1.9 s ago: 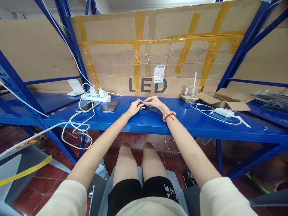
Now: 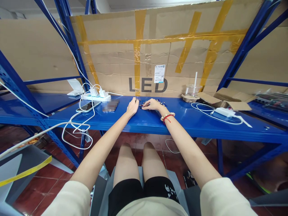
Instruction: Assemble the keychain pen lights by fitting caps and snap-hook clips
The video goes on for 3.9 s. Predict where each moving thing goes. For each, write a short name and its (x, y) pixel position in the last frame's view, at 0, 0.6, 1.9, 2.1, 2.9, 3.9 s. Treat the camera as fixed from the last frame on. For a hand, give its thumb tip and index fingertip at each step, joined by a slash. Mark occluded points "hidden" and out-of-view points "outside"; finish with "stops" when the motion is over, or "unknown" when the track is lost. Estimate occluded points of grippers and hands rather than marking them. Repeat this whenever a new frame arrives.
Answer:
right hand: (142, 109)/(142, 108) (141, 109)/(140, 108) (141, 99)/(141, 100) (140, 100)/(141, 99) (140, 104)/(140, 101) (138, 106)/(142, 109)

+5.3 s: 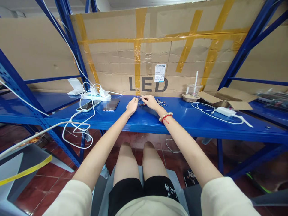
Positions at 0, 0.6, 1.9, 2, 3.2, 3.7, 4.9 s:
left hand: (137, 98)/(139, 103) (138, 98)/(139, 101) (141, 96)/(143, 102) (142, 97)/(145, 101) (142, 102)/(142, 102) stops
right hand: (141, 99)/(139, 99) (142, 97)/(139, 99) (140, 101)/(139, 99) (140, 101)/(139, 100) (141, 100)/(141, 101) (141, 100)/(142, 99) (141, 99)/(142, 104)

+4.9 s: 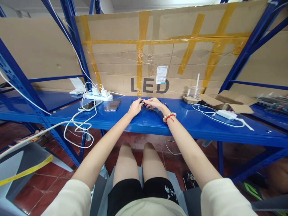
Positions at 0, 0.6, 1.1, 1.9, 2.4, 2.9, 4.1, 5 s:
dark keychain pen light: (142, 103) (142, 103) (141, 102) (140, 102) (140, 103) (138, 103) (139, 102) (160, 96)
left hand: (142, 103)/(144, 102) (142, 103)/(144, 102) (142, 100)/(142, 106) (139, 100)/(141, 102) (140, 101)/(139, 102) (137, 101)/(136, 98) (130, 92)/(134, 96) (131, 96)/(134, 99)
right hand: (142, 100)/(143, 105) (144, 101)/(141, 100) (141, 100)/(139, 102) (139, 104)/(137, 101) (140, 104)/(138, 106) (140, 102)/(135, 102) (138, 101)/(141, 107) (165, 94)/(161, 97)

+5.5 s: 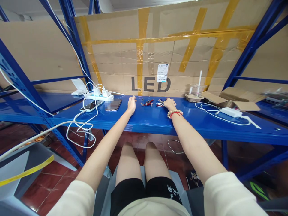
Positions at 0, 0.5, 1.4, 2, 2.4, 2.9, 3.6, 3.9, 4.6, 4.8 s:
silver-white keychain pen light: hidden hidden (158, 96) (140, 96) (136, 98) (135, 99) (138, 99) stops
left hand: (133, 96)/(136, 99) (133, 96)/(136, 99) (137, 96)/(139, 98) (135, 95)/(137, 98) (133, 97)/(133, 97) (137, 99)/(134, 96) (140, 101)/(136, 95) (142, 100)/(141, 97) (140, 103)/(141, 101) (139, 103)/(141, 101)
right hand: (164, 101)/(166, 100) (157, 100)/(156, 100) (157, 94)/(158, 93) (146, 101)/(146, 101) (144, 105)/(143, 101) (140, 106)/(140, 103) (145, 104)/(143, 105) stops

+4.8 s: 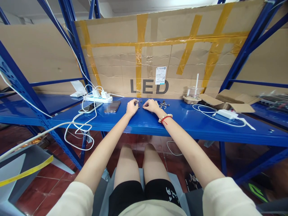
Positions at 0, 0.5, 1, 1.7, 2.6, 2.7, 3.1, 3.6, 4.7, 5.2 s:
right hand: (144, 106)/(143, 107) (140, 102)/(139, 101) (148, 96)/(146, 95) (148, 105)/(147, 106) (144, 107)/(143, 106) (144, 106)/(143, 106) (144, 107)/(145, 106) (141, 101)/(141, 100) (141, 112)/(140, 109) (143, 105)/(142, 104)

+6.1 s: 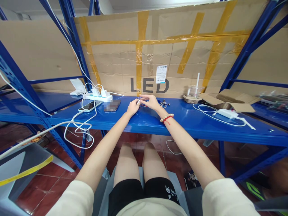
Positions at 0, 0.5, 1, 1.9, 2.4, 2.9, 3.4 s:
right hand: (140, 101)/(138, 97) (149, 102)/(148, 101) (148, 104)/(147, 105) (146, 98)/(146, 99) (142, 99)/(141, 98) (141, 100)/(140, 100) (141, 101)/(140, 102)

